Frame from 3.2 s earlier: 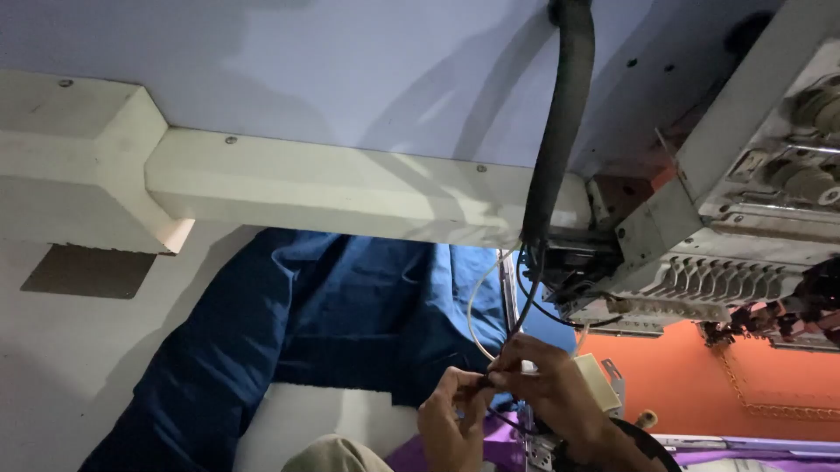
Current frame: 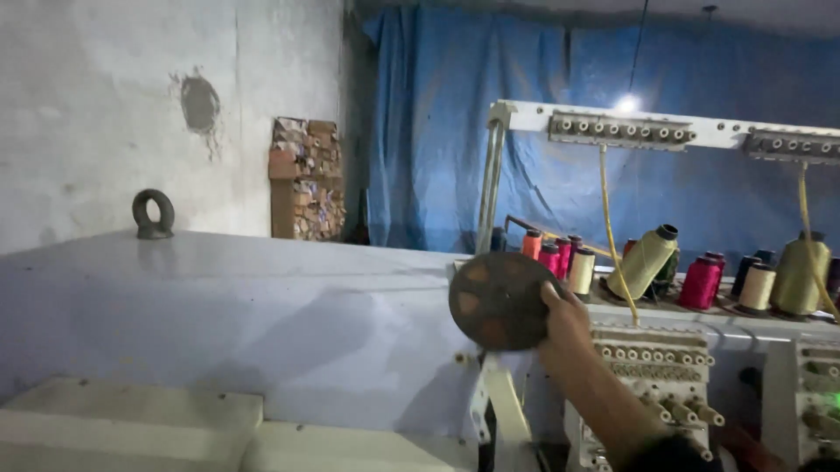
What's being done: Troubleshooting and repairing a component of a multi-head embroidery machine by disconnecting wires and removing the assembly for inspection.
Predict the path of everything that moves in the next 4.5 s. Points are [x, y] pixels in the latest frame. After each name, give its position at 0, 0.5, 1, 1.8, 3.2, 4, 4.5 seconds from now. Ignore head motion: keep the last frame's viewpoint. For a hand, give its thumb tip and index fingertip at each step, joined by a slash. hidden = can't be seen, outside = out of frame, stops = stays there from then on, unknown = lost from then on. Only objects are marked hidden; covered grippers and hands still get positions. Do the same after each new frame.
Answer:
dark sequin reel with cream bracket: [503, 303] [499, 314] [572, 396] outside outside outside outside
right hand: [543, 281]/[541, 275] [541, 302]/[535, 293] [631, 398]/[631, 398] outside outside unknown

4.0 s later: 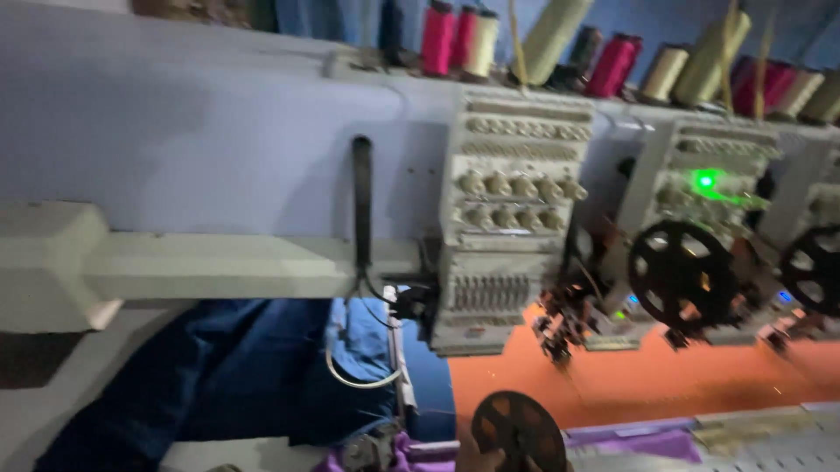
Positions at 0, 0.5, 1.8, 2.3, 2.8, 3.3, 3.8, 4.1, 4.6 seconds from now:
dark sequin reel with cream bracket: [497, 382] [471, 343] [287, 26] [278, 16] [278, 16] [278, 16] [296, 14] [288, 27] [304, 26]
left hand: [489, 426]/[450, 404] [462, 359]/[445, 349] [267, 57]/[268, 23] [346, 388]/[342, 377] [319, 358]/[324, 356] [368, 203]/[372, 219] [294, 54]/[298, 48] [256, 68]/[268, 61] [227, 63]/[240, 46]

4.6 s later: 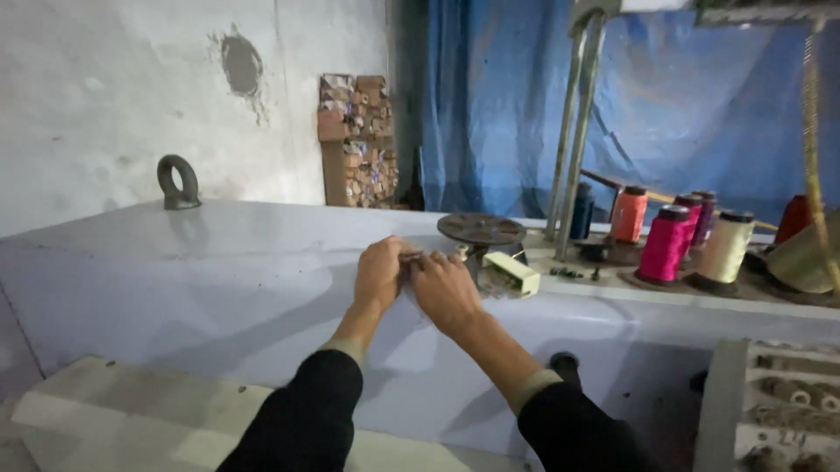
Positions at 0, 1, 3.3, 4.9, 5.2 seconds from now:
left hand: [409, 267]/[421, 252] outside unknown
right hand: [423, 279]/[418, 273] outside unknown

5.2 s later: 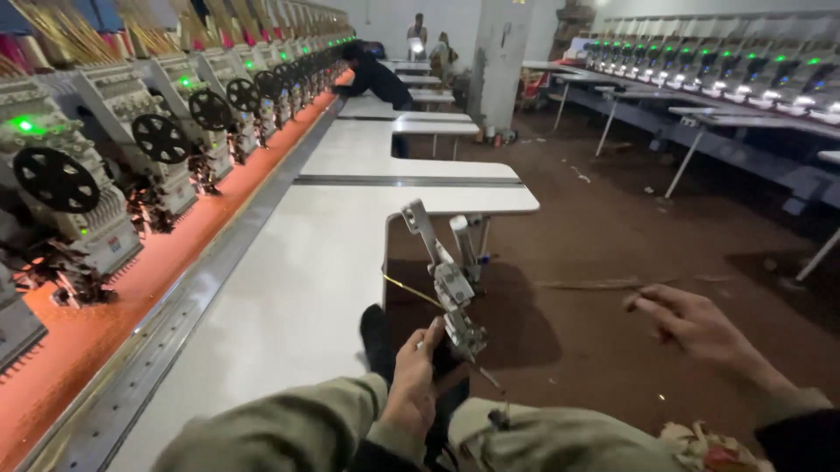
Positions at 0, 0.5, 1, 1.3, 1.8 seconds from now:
metal sequin feeder assembly: [453, 286] [481, 309] [434, 285] [424, 294] [480, 255]
thin black hex key: [642, 294] [537, 332] [507, 303] [514, 321] [536, 246]
left hand: [439, 316]/[442, 338] [474, 330]/[476, 343] [434, 291]/[443, 292] [425, 295]/[433, 300] [478, 270]/[486, 273]
right hand: [637, 301]/[623, 310] [529, 323]/[519, 325] [498, 294]/[492, 302] [506, 314]/[498, 322] [531, 241]/[523, 247]

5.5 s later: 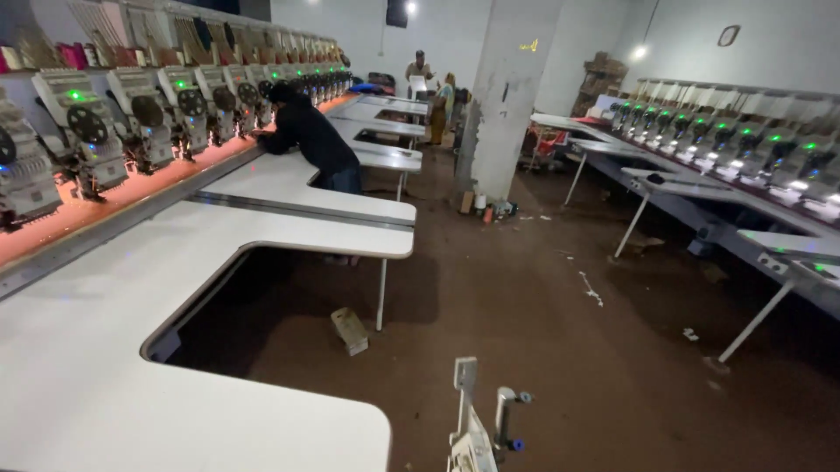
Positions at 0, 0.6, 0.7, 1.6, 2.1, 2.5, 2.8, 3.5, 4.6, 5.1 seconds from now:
metal sequin feeder assembly: hidden hidden [492, 285] [454, 214] [415, 194] [396, 198] [382, 213] [366, 225] [356, 225] [355, 223]
thin black hex key: hidden hidden hidden [481, 225] [427, 193] [410, 206] [399, 214] [374, 232] [362, 220] [361, 218]

